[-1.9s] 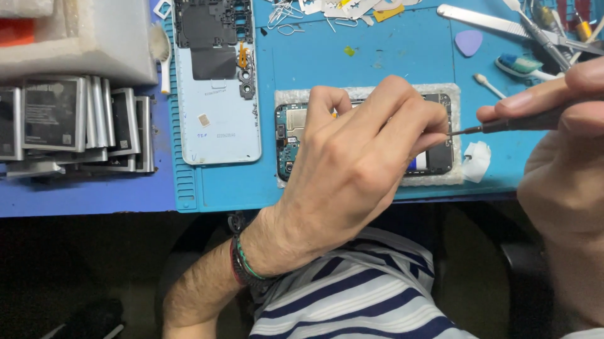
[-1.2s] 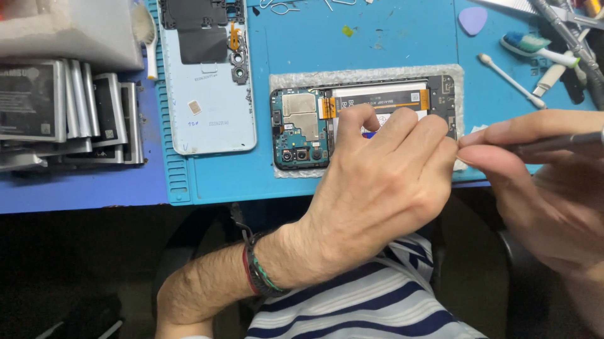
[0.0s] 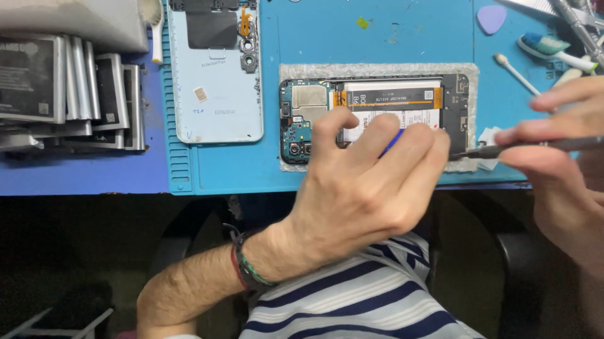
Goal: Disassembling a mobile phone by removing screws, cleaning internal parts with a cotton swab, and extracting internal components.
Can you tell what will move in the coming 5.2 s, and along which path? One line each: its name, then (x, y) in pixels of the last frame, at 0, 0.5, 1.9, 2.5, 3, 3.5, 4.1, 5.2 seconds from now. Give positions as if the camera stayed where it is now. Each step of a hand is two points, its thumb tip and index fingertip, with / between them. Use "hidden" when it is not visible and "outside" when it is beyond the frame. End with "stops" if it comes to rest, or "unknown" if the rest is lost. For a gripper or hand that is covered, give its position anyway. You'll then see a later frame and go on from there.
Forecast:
precision screwdriver: (538, 147) (528, 141) (530, 157) (524, 162) (530, 150) (518, 129) (502, 101) hidden
black and orange flex cable: (390, 98) (390, 98) (390, 98) (390, 98) (390, 98) (390, 98) (390, 98) (352, 102)
left hand: (424, 130)/(427, 142) (438, 161)/(425, 168) (439, 173)/(446, 159) (437, 170)/(448, 160) (434, 174)/(450, 158) (373, 229)/(383, 223) (303, 173)/(280, 116) (336, 216)/(307, 103)
right hand: (524, 129)/(502, 138) (530, 148)/(506, 71) (524, 146)/(503, 130) (514, 158)/(498, 154) (509, 132)/(488, 155) unknown

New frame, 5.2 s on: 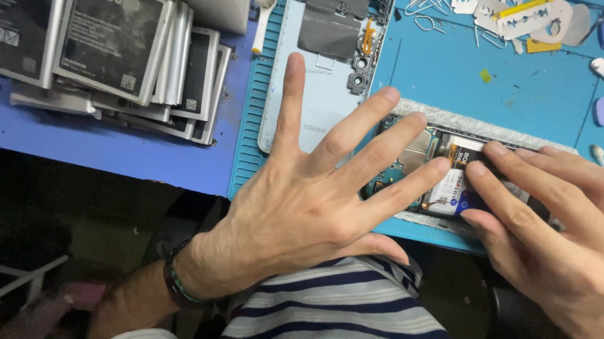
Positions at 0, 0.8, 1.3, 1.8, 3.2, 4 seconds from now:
white cotton swab: (599, 153) hidden hidden hidden (517, 190) outside
black and orange flex cable: (466, 158) (464, 157) (465, 157) (509, 176) (493, 167) (493, 167)
left hand: (409, 266)/(443, 157) (435, 264)/(429, 149) (440, 256)/(432, 148) (438, 260)/(453, 149) (441, 300)/(447, 241) outside
right hand: (469, 212)/(474, 166) (471, 214)/(472, 166) (471, 213)/(474, 167) (473, 205)/(546, 133) (530, 176)/(514, 169) unknown

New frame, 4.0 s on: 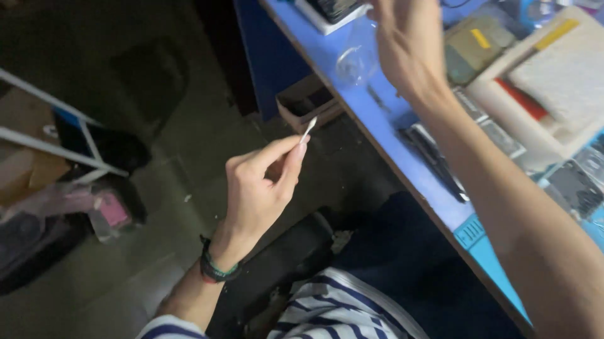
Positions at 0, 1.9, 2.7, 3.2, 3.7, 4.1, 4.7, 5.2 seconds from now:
white cotton swab: (303, 138) (340, 205) outside outside outside outside outside outside
left hand: (304, 148)/(309, 140) (352, 195)/(345, 211) outside/(603, 308) outside outside outside outside/(590, 307) outside

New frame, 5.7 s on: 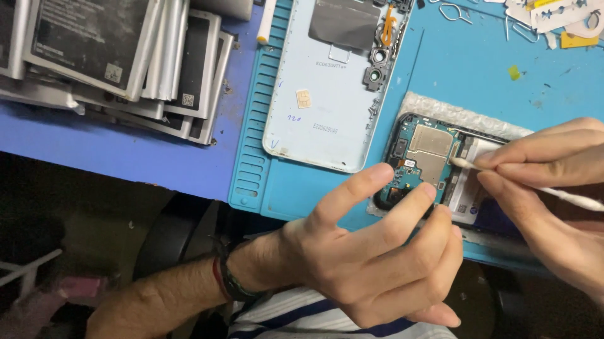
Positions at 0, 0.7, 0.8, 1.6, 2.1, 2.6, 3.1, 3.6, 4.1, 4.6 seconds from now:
white cotton swab: (528, 184) (532, 178) (534, 168) (529, 180) (538, 182) (519, 201) (518, 203) (518, 202) (535, 193) (510, 230)
left hand: (456, 326)/(448, 240) (456, 316)/(447, 239) (459, 318)/(446, 240) (456, 319)/(446, 239) (452, 309)/(444, 240) (441, 305)/(439, 236) (449, 300)/(437, 238) stops
right hand: (487, 167)/(497, 177) (485, 157)/(490, 168) (496, 143)/(497, 154) (486, 156)/(485, 163) (506, 187)/(524, 184) (473, 188)/(488, 187) (473, 191)/(485, 194) (474, 187)/(488, 194) (516, 195)/(528, 185) (470, 217)/(475, 204)

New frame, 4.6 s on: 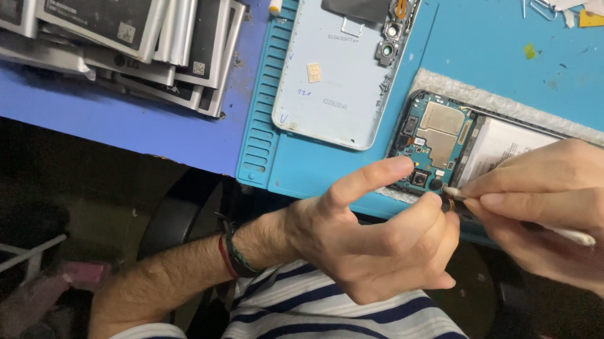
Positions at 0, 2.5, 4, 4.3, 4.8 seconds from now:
white cotton swab: (519, 216) outside outside stops
black and orange flex cable: hidden (590, 163) (515, 144) (510, 142) (506, 143)
left hand: (457, 282)/(449, 223) (477, 279)/(463, 215) (546, 260)/(469, 146) (540, 254)/(470, 143) (537, 251)/(465, 141)
right hand: (478, 203)/(484, 189) (599, 103)/(579, 91) (497, 172)/(505, 149) (498, 169)/(504, 147) (494, 168)/(503, 148)

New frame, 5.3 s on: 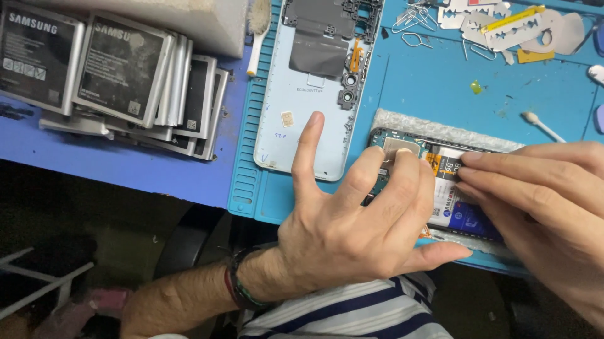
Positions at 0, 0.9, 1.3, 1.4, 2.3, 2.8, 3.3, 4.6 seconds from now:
black and orange flex cable: (452, 169) (449, 169) (454, 170) (455, 173) (457, 170) (458, 168) (474, 175) (474, 175)
left hand: (471, 256)/(418, 167) (468, 232)/(406, 169) (460, 250)/(412, 163) (454, 263)/(416, 161) (413, 229)/(415, 167) (416, 236)/(438, 156) (363, 217)/(392, 195) (376, 209)/(408, 179)
right hand: (465, 187)/(467, 169) (465, 183)/(466, 168) (467, 181)/(465, 169) (467, 180)/(466, 169) (468, 180)/(468, 169) (466, 176)/(468, 168) (472, 259)/(444, 245) (444, 210)/(424, 196)

